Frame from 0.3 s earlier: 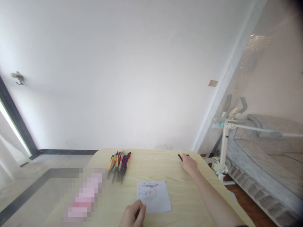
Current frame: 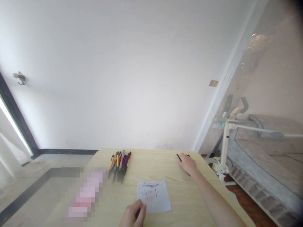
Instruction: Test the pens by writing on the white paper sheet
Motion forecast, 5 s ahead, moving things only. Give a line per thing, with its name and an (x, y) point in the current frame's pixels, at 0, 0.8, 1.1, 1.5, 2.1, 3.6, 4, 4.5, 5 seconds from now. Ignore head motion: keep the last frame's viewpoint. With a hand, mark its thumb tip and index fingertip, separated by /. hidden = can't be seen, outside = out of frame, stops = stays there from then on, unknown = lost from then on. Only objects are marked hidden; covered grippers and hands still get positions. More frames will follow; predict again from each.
black pen: (183, 165) (172, 162) (169, 171) (173, 176) (174, 179) (174, 183) stops
right hand: (183, 162)/(181, 159) (171, 158)/(167, 155) (167, 169)/(165, 165) (178, 161)/(176, 176) (179, 164)/(178, 180) (161, 178)/(165, 183) (163, 179)/(166, 186) (161, 179)/(165, 186) (164, 179)/(167, 185)

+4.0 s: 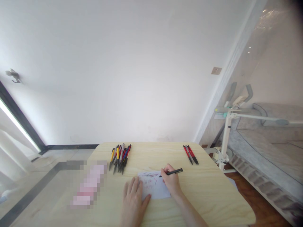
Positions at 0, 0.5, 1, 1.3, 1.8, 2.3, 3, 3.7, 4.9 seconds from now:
black pen: (171, 173) (170, 173) (171, 173) (176, 169) (175, 169) (181, 172) stops
right hand: (162, 169)/(165, 175) (161, 169)/(164, 175) (163, 169)/(166, 174) (169, 164)/(171, 167) (177, 161)/(175, 160) (190, 163)/(188, 173) (195, 163)/(191, 174) (193, 163)/(190, 173) (190, 163)/(187, 165)

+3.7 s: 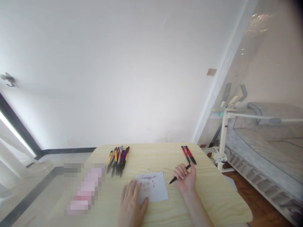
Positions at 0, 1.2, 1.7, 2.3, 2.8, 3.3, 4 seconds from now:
white paper sheet: (151, 187) (154, 189) (157, 213) (152, 203) (146, 197) (148, 184) (148, 187)
left hand: (144, 197)/(142, 184) (147, 202)/(148, 196) outside/(148, 223) (141, 207)/(144, 211) (135, 194)/(137, 198) (135, 186)/(137, 181) (139, 201)/(141, 196)
right hand: (190, 163)/(187, 174) (188, 163)/(184, 165) stops

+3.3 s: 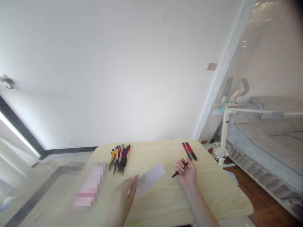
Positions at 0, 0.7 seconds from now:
left hand: (136, 184)/(138, 178) (140, 197)/(142, 193)

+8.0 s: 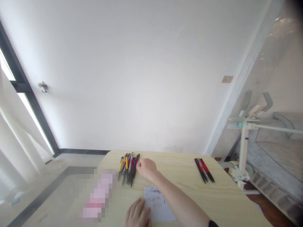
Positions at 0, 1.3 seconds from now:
right hand: (139, 165)/(141, 167) (131, 168)/(135, 169)

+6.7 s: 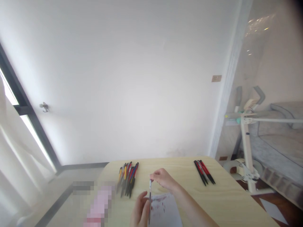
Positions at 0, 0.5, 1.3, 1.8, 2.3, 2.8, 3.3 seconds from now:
white translucent pen: (150, 201) (155, 214) (149, 211) (151, 217) (153, 226) (152, 224) (153, 218)
left hand: (150, 201)/(149, 195) (157, 202)/(156, 209) (147, 210)/(148, 212) (148, 212)/outside (148, 216)/outside (149, 214)/outside (151, 209)/outside
right hand: (150, 177)/(152, 183) (152, 187)/(155, 194) (162, 203)/(161, 224) (164, 205)/outside (166, 209)/outside (166, 208)/outside (164, 204)/(169, 226)

